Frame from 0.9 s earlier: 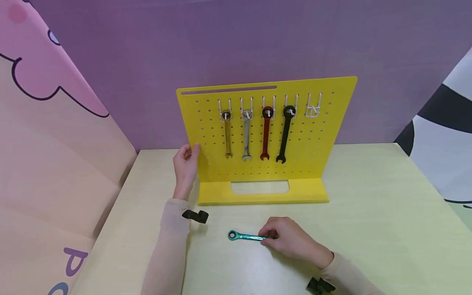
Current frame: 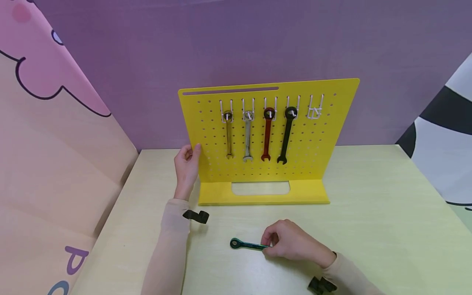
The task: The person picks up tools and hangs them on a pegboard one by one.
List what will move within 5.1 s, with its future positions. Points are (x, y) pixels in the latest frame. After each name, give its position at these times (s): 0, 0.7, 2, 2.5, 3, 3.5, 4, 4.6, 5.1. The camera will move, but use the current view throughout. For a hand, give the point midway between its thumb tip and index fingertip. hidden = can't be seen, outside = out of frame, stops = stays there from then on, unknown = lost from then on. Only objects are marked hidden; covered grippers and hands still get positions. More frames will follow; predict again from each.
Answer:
green ratcheting wrench: (254, 246) (253, 240) (255, 221) (260, 208) (267, 196) (285, 168) (308, 146) (330, 139) (330, 137)
right hand: (272, 247) (270, 238) (272, 219) (277, 207) (285, 196) (303, 174) (325, 153) (344, 145) (342, 144)

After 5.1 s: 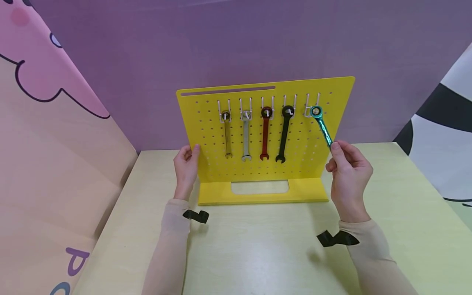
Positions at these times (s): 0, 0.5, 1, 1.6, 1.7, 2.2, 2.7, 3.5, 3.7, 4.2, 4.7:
green ratcheting wrench: (327, 135) (327, 134) (326, 134) (323, 134) (323, 135) (322, 134) (322, 134) (315, 134) (310, 134) (306, 135) (306, 134)
right hand: (339, 142) (339, 141) (338, 140) (334, 140) (334, 140) (333, 139) (332, 138) (322, 140) (315, 144) (310, 148) (310, 150)

